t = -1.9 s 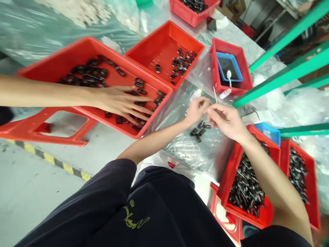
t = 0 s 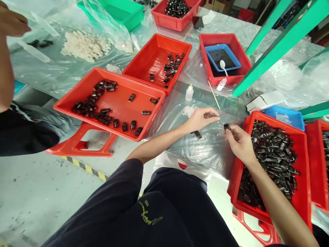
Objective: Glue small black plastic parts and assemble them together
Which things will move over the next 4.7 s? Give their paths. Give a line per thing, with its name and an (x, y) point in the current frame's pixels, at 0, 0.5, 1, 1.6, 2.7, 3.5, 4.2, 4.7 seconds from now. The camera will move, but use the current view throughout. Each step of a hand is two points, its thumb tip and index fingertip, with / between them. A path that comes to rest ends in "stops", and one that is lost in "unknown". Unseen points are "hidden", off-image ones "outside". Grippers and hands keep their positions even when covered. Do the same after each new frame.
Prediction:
bunch of small black plastic parts: (227, 127) (224, 127) (223, 129) (223, 131) (225, 131) (235, 128) (231, 129) (228, 131)
left hand: (221, 118)/(218, 119) (225, 125)/(219, 124) (224, 126)/(219, 126) (224, 130)/(219, 126) (223, 129)/(221, 123) (215, 132)/(214, 133) (227, 123)/(218, 123) (226, 126)/(219, 126)
right hand: (224, 130)/(223, 132) (225, 129)/(220, 128) (225, 130)/(220, 131) (225, 132)/(220, 135) (221, 130)/(223, 130) (231, 125)/(229, 128) (227, 127)/(224, 129) (224, 131)/(221, 131)

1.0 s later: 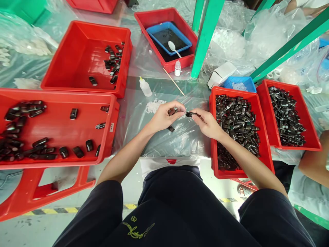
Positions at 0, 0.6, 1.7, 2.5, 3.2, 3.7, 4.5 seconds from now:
bunch of small black plastic parts: (190, 115) (190, 117) (192, 116) (198, 110) (195, 113) (194, 115) (195, 121)
left hand: (187, 112)/(184, 113) (189, 115)/(185, 113) (188, 115)/(186, 109) (186, 119)/(187, 121) (187, 108)/(182, 110) (188, 112)/(185, 113) (187, 113)/(187, 110)
right hand: (191, 115)/(188, 117) (191, 117)/(189, 121) (187, 117)/(190, 116) (192, 109)/(194, 111) (190, 112)/(190, 114) (190, 116)/(189, 117) (188, 107)/(190, 120)

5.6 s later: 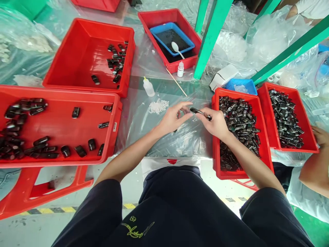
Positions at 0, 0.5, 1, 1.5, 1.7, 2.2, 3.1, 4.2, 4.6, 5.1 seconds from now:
bunch of small black plastic parts: (200, 113) (202, 112) (200, 115) (199, 116) (200, 116) (198, 122) (200, 125) (197, 110) (201, 110) (199, 115)
left hand: (191, 115)/(193, 107) (192, 120)/(192, 122) (192, 108)/(190, 111) (194, 110)/(192, 112) (193, 109)/(191, 113) (195, 114)/(193, 114) (173, 126)/(175, 122) (192, 123)/(194, 120) (191, 119)/(190, 120) (184, 106)/(181, 104)
right hand: (195, 113)/(197, 117) (196, 112)/(199, 118) (195, 115)/(196, 119) (194, 117)/(197, 122) (194, 116)/(198, 123) (196, 105)/(193, 119) (192, 114)/(193, 121) (196, 109)/(194, 107) (197, 109)/(196, 110) (195, 115)/(194, 116)

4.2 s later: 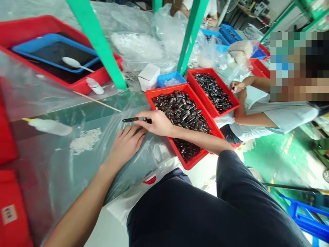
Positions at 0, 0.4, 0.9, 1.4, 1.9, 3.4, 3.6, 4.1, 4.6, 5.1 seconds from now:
bunch of small black plastic parts: (138, 120) (140, 119) (136, 126) (137, 127) (136, 128) (145, 135) (146, 137) (144, 138) (145, 130) (142, 120)
small black plastic part: hidden (131, 148) (131, 148) (131, 148) (131, 148) (131, 148) (131, 148) (131, 151) (122, 134) hidden
left hand: (143, 135)/(145, 130) (137, 133)/(139, 133) (111, 127)/(108, 126) (118, 131)/(121, 132) (119, 131)/(120, 132) (129, 134)/(128, 132) (129, 133)/(129, 130) (135, 151)/(136, 148) (128, 135)/(125, 134) (127, 125)/(128, 120)
right hand: (135, 121)/(133, 119) (134, 121)/(135, 121) (126, 131)/(134, 130) (126, 133)/(135, 132) (125, 135)/(138, 134) (129, 120)/(132, 136) (124, 127)/(135, 136) (122, 132)/(142, 134) (123, 128)/(138, 128) (132, 124)/(135, 124)

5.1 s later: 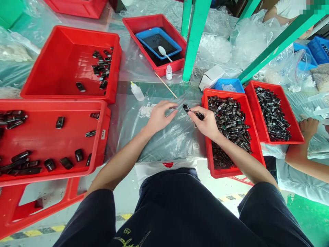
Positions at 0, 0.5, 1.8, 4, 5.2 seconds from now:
bunch of small black plastic parts: (194, 113) (194, 114) (184, 124) hidden hidden
left hand: (179, 112)/(180, 108) (176, 113)/(177, 115) (176, 122)/(175, 123) unknown
right hand: (187, 113)/(187, 114) (187, 113)/(186, 114) (182, 125)/(180, 126) (128, 108)/(132, 116) (212, 123)/(211, 121)

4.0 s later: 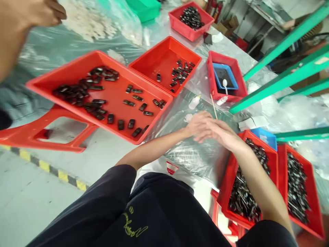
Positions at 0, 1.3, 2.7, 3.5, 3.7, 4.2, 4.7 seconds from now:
clear glue squeeze bottle with yellow tip: (194, 102) (194, 102) (194, 102) (194, 102) (194, 102) (194, 101) (218, 117)
handful of small black plastic parts: hidden hidden (220, 140) (222, 142) (220, 143) (231, 142) (232, 143)
right hand: (204, 118)/(193, 121) (237, 160)/(236, 157) (219, 142)/(217, 140) (219, 144)/(217, 140) (218, 144)/(217, 141) (229, 144)/(223, 141) (230, 145)/(224, 139)

